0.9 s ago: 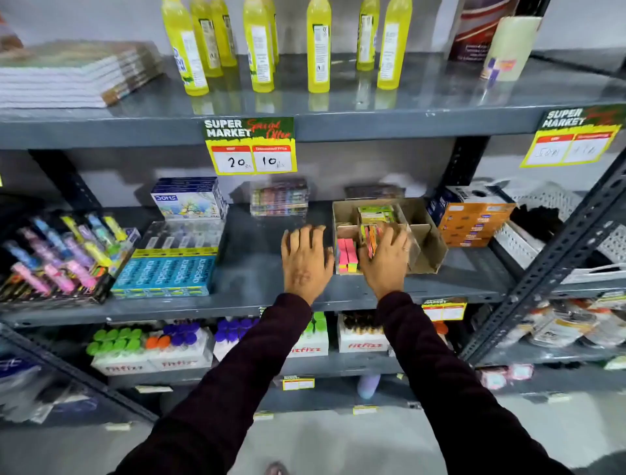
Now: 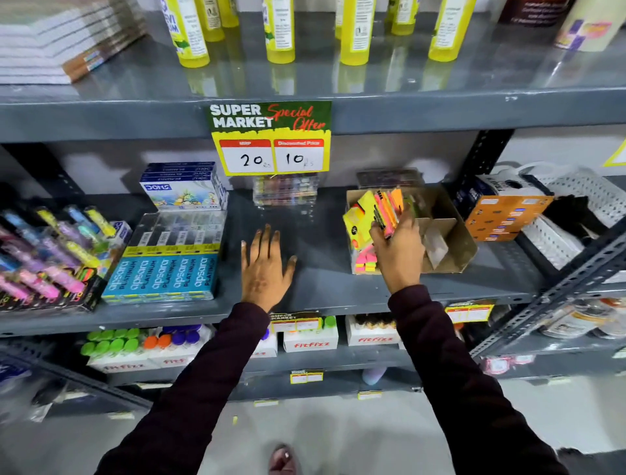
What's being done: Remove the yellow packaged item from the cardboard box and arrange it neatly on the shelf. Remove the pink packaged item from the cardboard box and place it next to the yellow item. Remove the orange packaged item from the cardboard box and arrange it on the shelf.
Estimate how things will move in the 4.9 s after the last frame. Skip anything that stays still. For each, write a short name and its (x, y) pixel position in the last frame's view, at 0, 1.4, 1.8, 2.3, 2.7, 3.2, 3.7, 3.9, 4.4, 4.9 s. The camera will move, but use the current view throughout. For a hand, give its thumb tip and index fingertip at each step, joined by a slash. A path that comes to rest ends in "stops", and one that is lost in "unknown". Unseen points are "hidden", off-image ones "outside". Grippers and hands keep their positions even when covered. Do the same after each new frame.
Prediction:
yellow sticky note pack: (360, 219) (256, 226) stops
pink sticky note pack: hidden (323, 260) (313, 253) (308, 222) (314, 227) stops
orange sticky note pack: hidden hidden hidden (314, 265) (311, 257) (270, 265) (273, 270) stops
yellow sticky note pack: hidden hidden hidden hidden hidden (324, 262) (313, 258) (307, 257) (270, 229) (275, 233)
pink sticky note pack: hidden hidden hidden hidden hidden hidden hidden hidden (330, 262) (314, 255)
left hand: (294, 258)/(274, 237) (269, 311)/(250, 276) (266, 322)/(251, 268) (272, 317)/(252, 271) (267, 324)/(252, 270) (265, 327)/(246, 271) (267, 332)/(245, 275) (268, 324)/(245, 267) (267, 324)/(247, 274) (266, 334)/(245, 277)
right hand: (373, 225)/(400, 210) (253, 242)/(276, 226) (297, 262)/(321, 243) (298, 229)/(316, 214) (297, 262)/(325, 244) (261, 273)/(281, 255) (310, 268)/(326, 249) (298, 266)/(328, 233) (258, 240)/(285, 215) (301, 266)/(329, 237)

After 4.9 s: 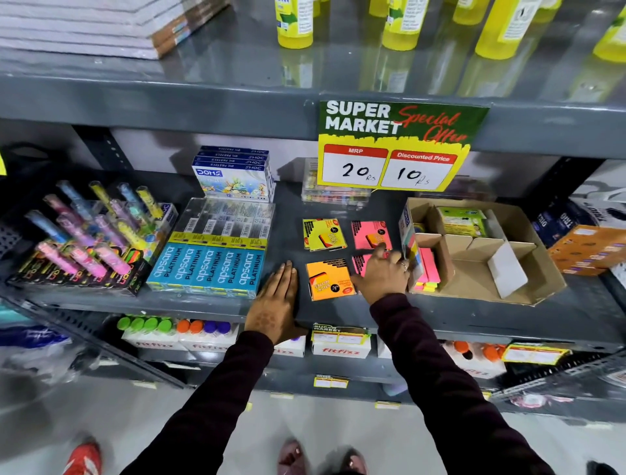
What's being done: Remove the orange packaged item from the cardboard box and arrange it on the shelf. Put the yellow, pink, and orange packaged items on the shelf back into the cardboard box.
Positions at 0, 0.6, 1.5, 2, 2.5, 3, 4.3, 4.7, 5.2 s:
yellow sticky note pack: (324, 234) (324, 234) (324, 234) (324, 234) (324, 234) (324, 234) (469, 262) (466, 266) (469, 274)
pink sticky note pack: (366, 264) (374, 235) (374, 235) (374, 235) (374, 235) (374, 235) (374, 235) (374, 235) (368, 229)
orange sticky note pack: hidden (365, 273) (322, 278) (458, 258) (468, 273) (468, 284) (468, 284) hidden hidden
left hand: (305, 342)/(289, 278) (303, 338)/(290, 275) (307, 328)/(292, 268) (298, 335)/(288, 278) (305, 343)/(287, 277) (305, 338)/(289, 275) stops
right hand: (352, 276)/(386, 248) (351, 268)/(381, 254) (309, 289)/(338, 260) (431, 264)/(477, 250) (450, 275)/(467, 265) (336, 239)/(355, 228) (454, 269)/(489, 262) (456, 269)/(471, 260) (355, 233)/(381, 225)

